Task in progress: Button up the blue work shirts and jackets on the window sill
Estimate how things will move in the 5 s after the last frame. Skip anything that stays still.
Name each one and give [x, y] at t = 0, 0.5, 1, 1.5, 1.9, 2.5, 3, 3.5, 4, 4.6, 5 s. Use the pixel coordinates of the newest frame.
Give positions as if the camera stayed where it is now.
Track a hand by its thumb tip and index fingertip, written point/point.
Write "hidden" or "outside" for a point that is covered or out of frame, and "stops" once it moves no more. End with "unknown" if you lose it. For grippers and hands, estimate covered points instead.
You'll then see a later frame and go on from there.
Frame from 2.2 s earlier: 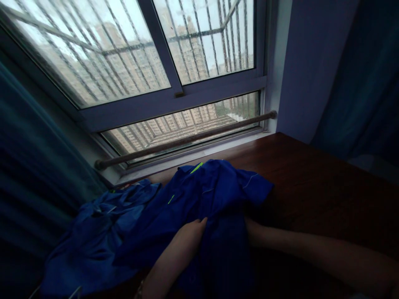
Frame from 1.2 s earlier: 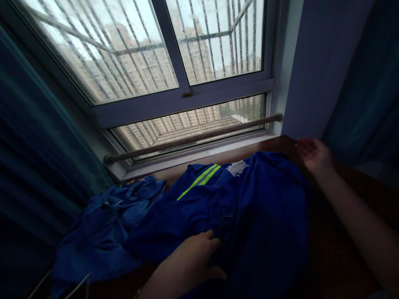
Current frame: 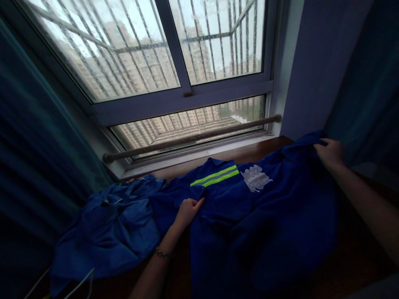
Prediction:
dark blue work shirt with neon stripes: [256, 220] [255, 228] [256, 227] [257, 222] [257, 220] [264, 222] [263, 224] [261, 224] [260, 220] [260, 220] [257, 222]
left hand: [205, 198]/[196, 213] [204, 199]/[199, 214] [204, 200]/[199, 214] [204, 199]/[198, 214] [204, 199]/[198, 213] [204, 199]/[198, 213] [204, 199]/[198, 213] [204, 199]/[198, 214] [203, 199]/[199, 214] [203, 199]/[199, 214] [193, 195]/[189, 208]
right hand: [312, 143]/[312, 141] [307, 289]/[287, 276] [265, 180]/[268, 182] [267, 140]/[270, 130] [290, 221]/[293, 213] unknown

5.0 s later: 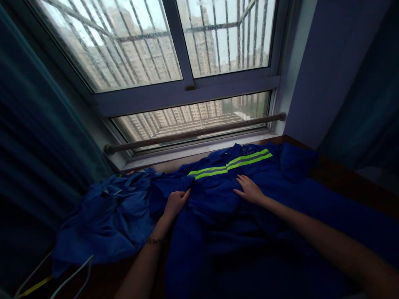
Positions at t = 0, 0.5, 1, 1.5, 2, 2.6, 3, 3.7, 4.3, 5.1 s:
dark blue work shirt with neon stripes: [252, 220] [248, 219] [245, 207] [244, 212] [240, 204] [240, 207] stops
left hand: [190, 191]/[187, 203] [218, 180]/[216, 180] [230, 178]/[229, 172] [225, 178]/[228, 176] [225, 176]/[227, 174] [225, 174]/[223, 173] [224, 174]/[221, 175] [222, 172]/[220, 174] [220, 171]/[216, 170] [225, 179]/[222, 167]
right hand: [235, 191]/[236, 179] [242, 184]/[235, 177] [236, 178]/[235, 176] [236, 181]/[234, 180] [233, 170]/[232, 169] [230, 176]/[226, 173] [225, 185]/[220, 181] [228, 179]/[223, 175] [225, 183]/[225, 180] [228, 190]/[230, 192]

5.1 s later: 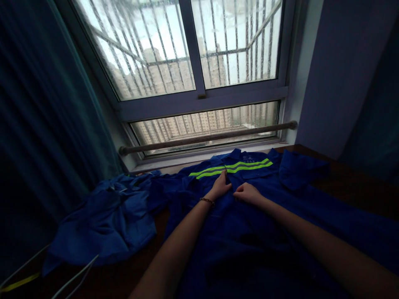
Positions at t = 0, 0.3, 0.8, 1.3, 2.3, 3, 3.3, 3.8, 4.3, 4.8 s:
left hand: [232, 183]/[229, 171] [236, 189]/[229, 172] [235, 189]/[231, 183] [239, 208]/[236, 208] [238, 198]/[241, 195] [238, 197]/[235, 196] [240, 201]/[237, 199] [237, 197]/[236, 194] [241, 185]/[239, 188] [239, 184]/[236, 184]
right hand: [235, 194]/[237, 198] [240, 198]/[241, 197] [241, 183]/[242, 188] [240, 183]/[242, 188] [239, 184]/[242, 189] [242, 192]/[238, 192] [242, 194]/[237, 197] [241, 192]/[238, 193] [242, 187]/[240, 188] [240, 183]/[242, 184]

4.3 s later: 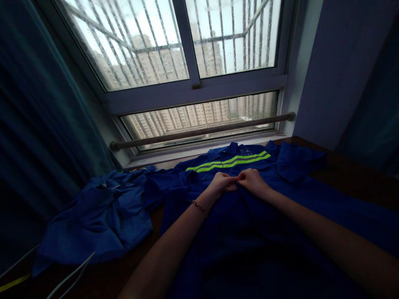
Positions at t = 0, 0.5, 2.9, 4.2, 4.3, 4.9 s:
dark blue work shirt with neon stripes: [245, 210] [245, 210] [247, 206] [245, 206] [241, 205] [229, 196]
left hand: [238, 178]/[236, 182] [237, 177]/[233, 177] [185, 270]/[184, 250] [226, 204]/[227, 187] [223, 200]/[224, 185] [213, 191]/[220, 183]
right hand: [239, 180]/[237, 181] [237, 176]/[239, 177] [240, 178]/[241, 179] [271, 240]/[271, 229] [249, 215]/[249, 203] [226, 187]/[225, 185]

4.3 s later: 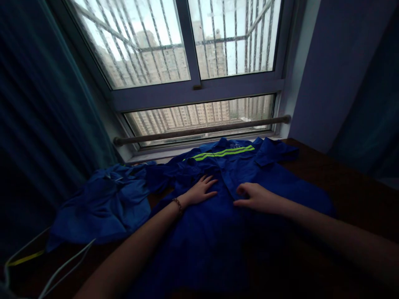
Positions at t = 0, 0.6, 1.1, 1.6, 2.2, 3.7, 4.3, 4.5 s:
dark blue work shirt with neon stripes: [232, 198] [223, 191] [223, 192] [223, 191] [223, 193] [222, 193] [224, 193] [223, 190]
left hand: [216, 194]/[218, 181] [208, 186]/[215, 178] [219, 185]/[221, 184] [215, 176]/[215, 177] [219, 182]/[217, 180] [219, 187]/[212, 179] [203, 175]/[202, 170] [198, 178]/[196, 171]
right hand: [237, 205]/[239, 196] [220, 182]/[220, 181] [219, 183]/[225, 186] [223, 176]/[219, 175] [220, 178]/[219, 178] [217, 179]/[220, 181] [230, 175]/[230, 174] [231, 177]/[231, 170]

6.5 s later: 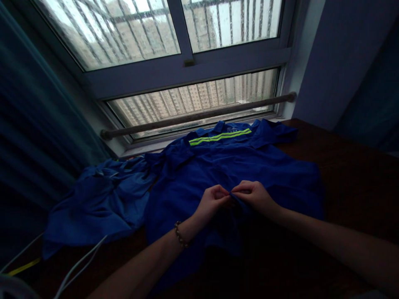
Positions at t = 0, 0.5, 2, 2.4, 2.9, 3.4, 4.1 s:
left hand: [234, 196]/[229, 196] [232, 194]/[225, 192] [219, 182]/[211, 176] [230, 198]/[223, 179] [230, 197]/[220, 175] [244, 221]/[249, 209] [237, 213]/[235, 211]
right hand: [233, 194]/[232, 195] [235, 199]/[235, 197] [234, 207]/[229, 206] [237, 188]/[238, 176] [251, 170]/[249, 167] [242, 179]/[244, 182] [246, 194]/[242, 175]

